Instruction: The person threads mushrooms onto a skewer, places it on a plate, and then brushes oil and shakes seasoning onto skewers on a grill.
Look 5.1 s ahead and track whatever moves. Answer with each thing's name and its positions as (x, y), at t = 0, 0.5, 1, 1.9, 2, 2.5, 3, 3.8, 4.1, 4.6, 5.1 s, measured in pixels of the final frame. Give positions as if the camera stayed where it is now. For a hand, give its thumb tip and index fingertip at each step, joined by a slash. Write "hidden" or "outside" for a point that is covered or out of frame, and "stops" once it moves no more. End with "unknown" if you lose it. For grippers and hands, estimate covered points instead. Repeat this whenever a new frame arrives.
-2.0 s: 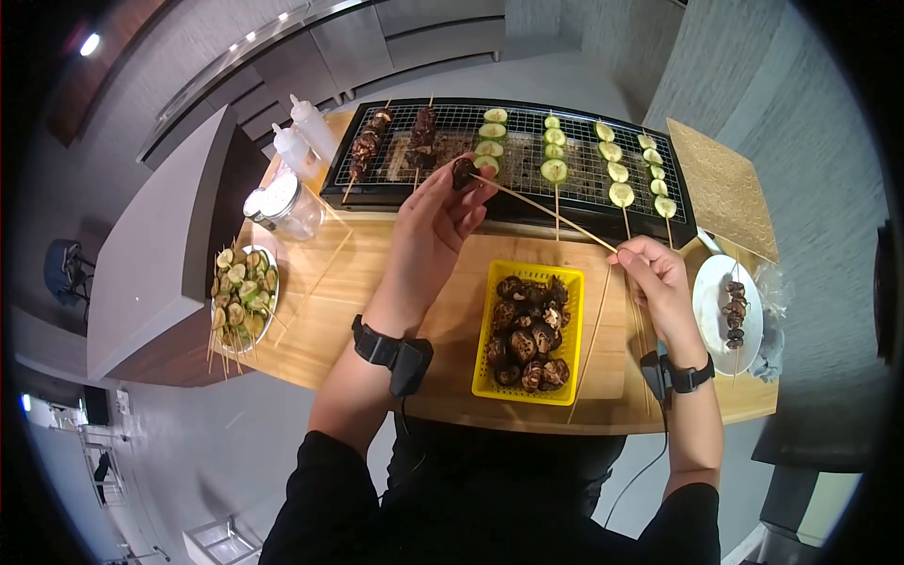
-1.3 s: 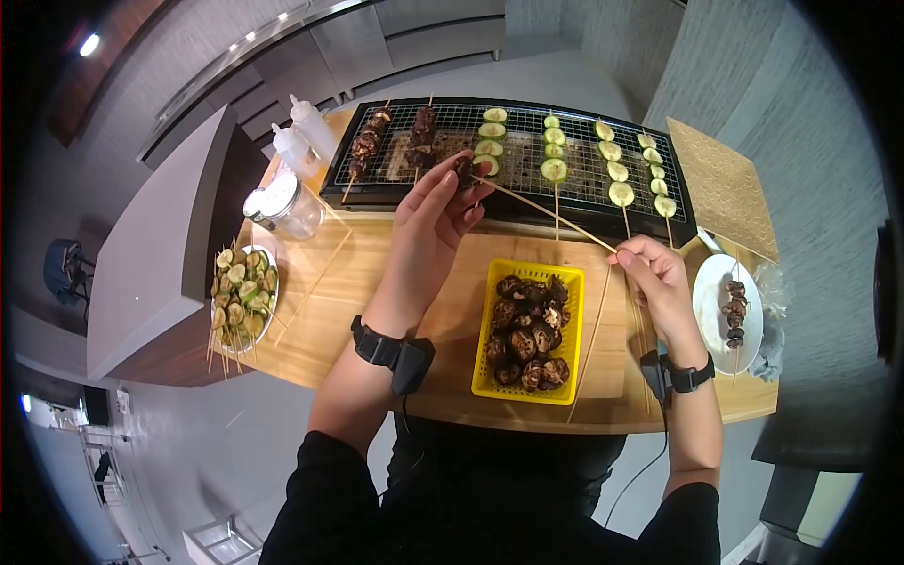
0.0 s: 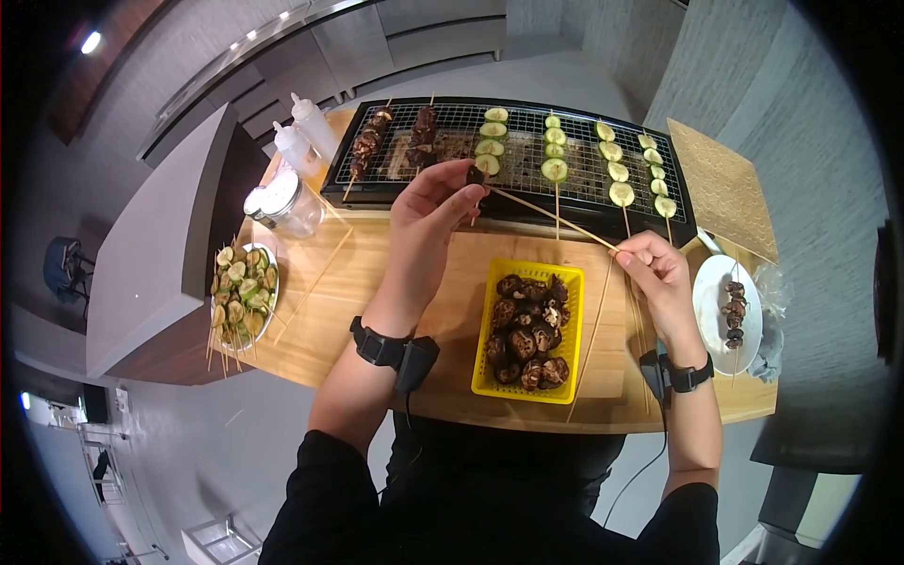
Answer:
bamboo skewer: (557, 218) (560, 217) (555, 222) (564, 203) (564, 205) (557, 212) (551, 213) (552, 212) (552, 212) (544, 219) (539, 230)
small dark mushroom: (475, 178) (477, 173) (475, 185) (458, 173) (459, 175) (461, 172) (465, 170) (469, 172) (470, 173) (507, 195) (528, 220)
left hand: (471, 190)/(468, 161) (462, 185)/(469, 156) (468, 194)/(467, 173) (468, 190)/(453, 156) (469, 190)/(455, 158) (465, 185)/(455, 156) (472, 190)/(460, 154) (470, 189)/(462, 159) (454, 177)/(456, 159) (488, 201)/(480, 157) (517, 229)/(520, 209)
right hand: (621, 256)/(618, 258) (625, 250)/(619, 258) (621, 255)/(620, 259) (628, 248)/(624, 251) (627, 249)/(623, 252) (626, 255)/(618, 257) (625, 256)/(616, 258) (626, 253)/(615, 257) (628, 252)/(616, 257) (618, 260)/(607, 267) (615, 271)/(606, 283)

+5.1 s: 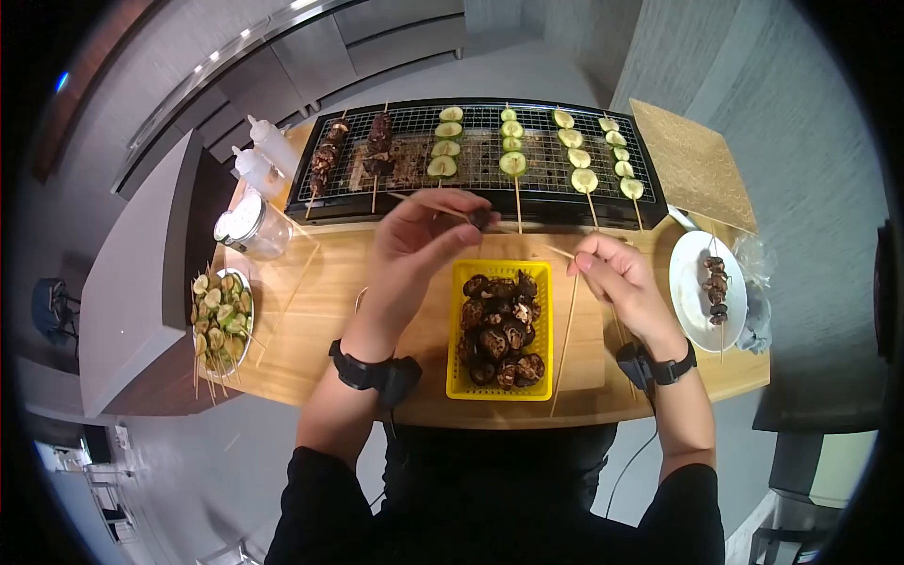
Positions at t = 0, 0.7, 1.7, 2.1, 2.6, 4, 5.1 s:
bamboo skewer: (497, 227) (472, 235) (516, 184) (516, 185) (529, 199) (503, 211) (493, 229)
small dark mushroom: (480, 219) (558, 271) (581, 238) (580, 239) (586, 240) (579, 245) (568, 254)
flat dark mushroom: hidden hidden hidden hidden (478, 228) (406, 177) (474, 224)
left hand: (471, 230)/(471, 209) (530, 299)/(532, 263) (512, 304)/(521, 284) (513, 308)/(512, 290) (481, 243)/(481, 213) (391, 188)/(392, 164) (458, 218)/(430, 162)
right hand: (580, 260)/(572, 274) (572, 283)/(559, 283) (592, 245)/(580, 257) (591, 245)/(578, 255) (595, 244)/(588, 258) (590, 248)/(586, 265) (581, 258)/(573, 273)

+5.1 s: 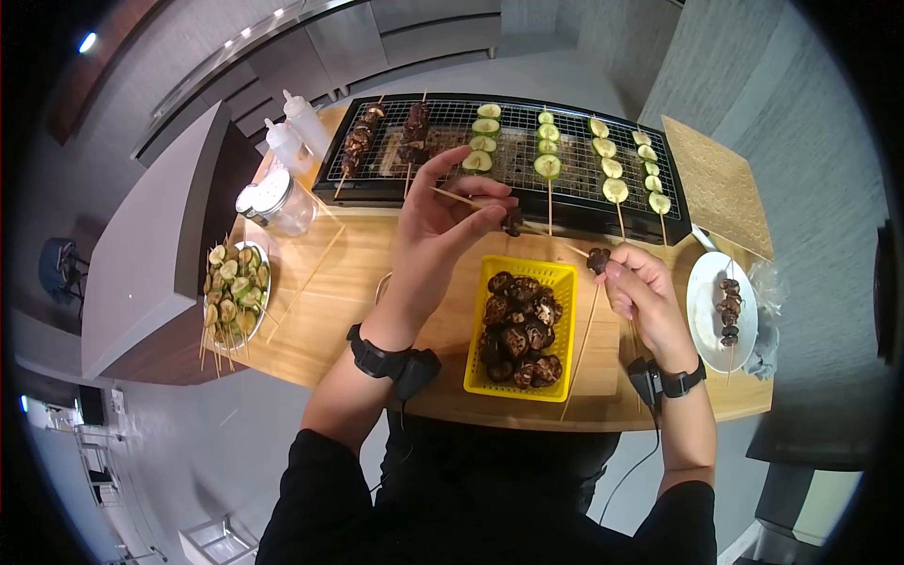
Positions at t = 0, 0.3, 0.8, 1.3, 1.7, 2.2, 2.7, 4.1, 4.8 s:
bamboo skewer: (527, 227) (519, 221) (514, 256) (519, 223) (532, 208) stops
small dark mushroom: (597, 260) (597, 262) (586, 279) (605, 265) (612, 255) (609, 254) (613, 253) (607, 249) (604, 249)
flat dark mushroom: (511, 220) (536, 233) (565, 270) (585, 258) (593, 249) (591, 249) (594, 247) (590, 242) (587, 243)
dark shiitake mushroom: hidden hidden hidden hidden hidden hidden (539, 257) (452, 165) (447, 162)
left hand: (498, 212)/(474, 154) (518, 234)/(512, 185) (547, 281)/(556, 251) (548, 304)/(556, 278) (538, 334)/(546, 320) (531, 343)/(541, 328) (530, 253)/(528, 241) (431, 173)/(442, 153) (428, 172)/(434, 144)
right hand: (610, 265)/(600, 280) (610, 269)/(599, 280) (598, 283)/(588, 288) (614, 270)/(603, 280) (623, 261)/(611, 274) (620, 261)/(609, 275) (621, 261)/(612, 273) (619, 256)/(611, 270) (617, 254)/(608, 271)

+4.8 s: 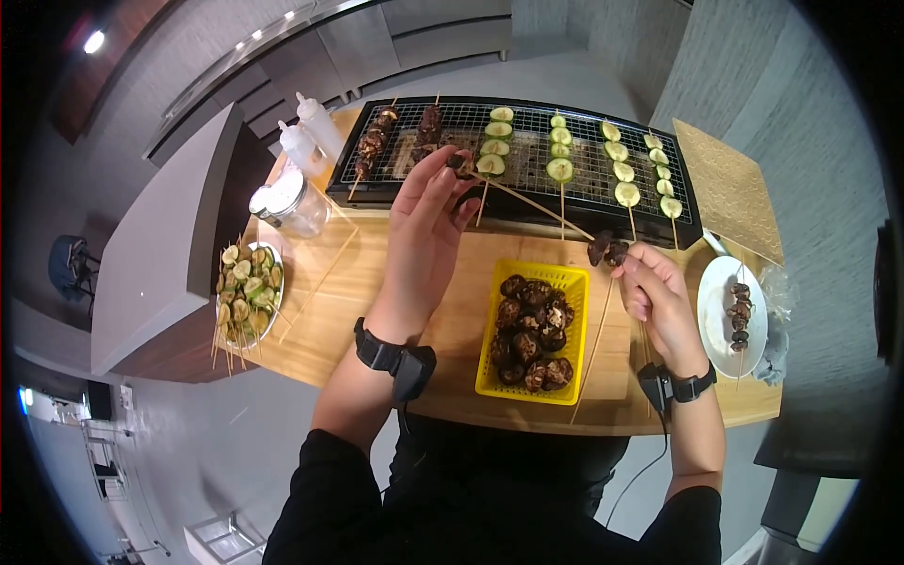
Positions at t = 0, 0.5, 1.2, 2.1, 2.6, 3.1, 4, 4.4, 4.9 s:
bamboo skewer: (544, 210) (544, 211) (544, 218) (532, 262) (554, 201) (551, 202) (557, 196) (559, 192) (564, 192)
small dark mushroom: (616, 253) (615, 253) (613, 259) (600, 289) (623, 257) (620, 256) (625, 254) stops
flat dark mushroom: (599, 247) (598, 248) (594, 254) (584, 281) (607, 247) (604, 246) (608, 244) stops
dark shiitake mushroom: (460, 165) (468, 170) (482, 182) (568, 270) (592, 232) (590, 231) (595, 232) stops
large cracked-cap mushroom: hidden hidden hidden hidden hidden (539, 362) (506, 193) (496, 185) (486, 177)
left hand: (442, 176)/(447, 148) (452, 182)/(453, 149) (465, 188)/(465, 154) (553, 289)/(562, 229) (545, 372)/(566, 344) (547, 382)/(565, 363) (499, 213)/(494, 179) (491, 208)/(484, 174) (485, 199)/(471, 170)
right hand: (628, 258)/(620, 275) (627, 260)/(619, 276) (622, 265)/(614, 279) (608, 292)/(601, 299) (632, 264)/(619, 276) (629, 263)/(616, 275) (632, 260)/(623, 273) stops

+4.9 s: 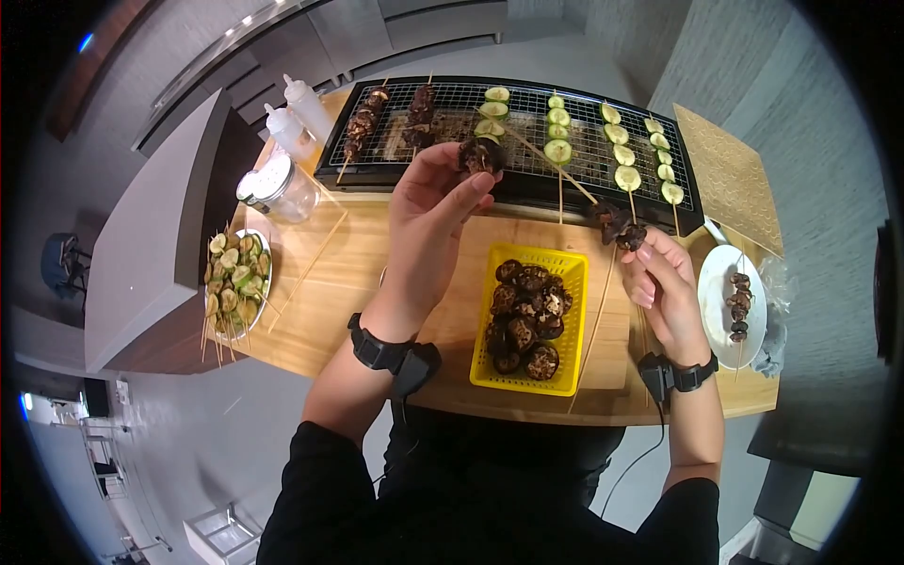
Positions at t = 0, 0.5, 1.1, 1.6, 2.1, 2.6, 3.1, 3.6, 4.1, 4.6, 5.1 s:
bamboo skewer: (564, 174) (552, 190) (549, 193) (544, 195) (544, 200) (543, 204) (533, 208) (538, 185) (574, 154) (577, 152) (570, 156)
small dark mushroom: (631, 237) (630, 247) (627, 247) (622, 248) (618, 250) (613, 253) (606, 260) (617, 250) (638, 231) stops
flat dark mushroom: (616, 226) (613, 238) (610, 239) (604, 239) (600, 241) (596, 243) (588, 250) (600, 238) (624, 217) stops
dark shiitake mushroom: (602, 213) (597, 225) (593, 226) (588, 227) (585, 229) (581, 231) (574, 235) (587, 223) (612, 203) stops
large cracked-cap mushroom: (482, 157) (465, 149) (458, 141) (454, 142) (473, 150) (530, 190) (560, 221) (571, 207) (598, 182) stops
left hand: (480, 179)/(465, 149) (465, 173)/(447, 149) (444, 161)/(441, 142) (439, 162)/(438, 140) (442, 162)/(441, 134) (508, 203)/(493, 145) (538, 237)/(530, 163) (548, 250)/(538, 165) (547, 315)/(553, 297) (519, 347)/(540, 319) (530, 343)/(544, 320)

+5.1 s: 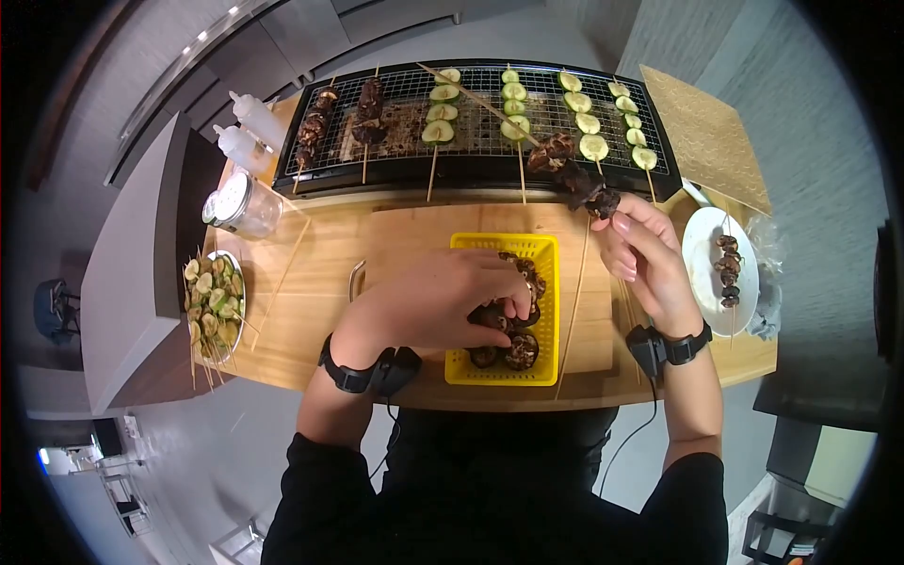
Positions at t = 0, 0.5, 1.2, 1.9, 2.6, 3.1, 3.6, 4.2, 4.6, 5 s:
bamboo skewer: (523, 133) (517, 138) (527, 145) (495, 181) (497, 184) (497, 181) (489, 187) (479, 206) (506, 152) hidden
small dark mushroom: (603, 202) (596, 204) (597, 202) (588, 220) (585, 218) (586, 217) (580, 227) (574, 239) (596, 209) hidden
flat dark mushroom: (586, 189) (578, 191) (578, 190) (568, 215) (566, 214) (566, 212) (560, 219) (553, 231) (578, 199) hidden
dark shiitake mushroom: (571, 174) (564, 177) (565, 177) (549, 204) (547, 204) (547, 201) (541, 207) (536, 223) (562, 186) hidden
large cracked-cap mushroom: (552, 154) (546, 156) (547, 157) (529, 192) (527, 192) (527, 190) (521, 197) (512, 214) (543, 170) hidden
round brown mushroom: hidden (485, 326) (445, 186) (387, 152) (388, 151) (397, 152) (434, 169) (483, 209) (517, 159) hidden
left hand: (502, 336)/(513, 311) (496, 342)/(511, 320) (423, 177)/(438, 158) (359, 159)/(386, 135) (361, 159)/(381, 133) (375, 166)/(377, 128) (415, 185)/(404, 125) (475, 230)/(465, 150) (510, 273)/(513, 207) (518, 303)/(530, 281)
right hand: (617, 216)/(599, 224) (612, 216)/(594, 224) (612, 217)/(596, 227) (604, 230)/(598, 242) (602, 232)/(594, 242) (604, 227)/(594, 238) (597, 234)/(584, 245) (591, 241)/(576, 255) (612, 219)/(598, 232) unknown

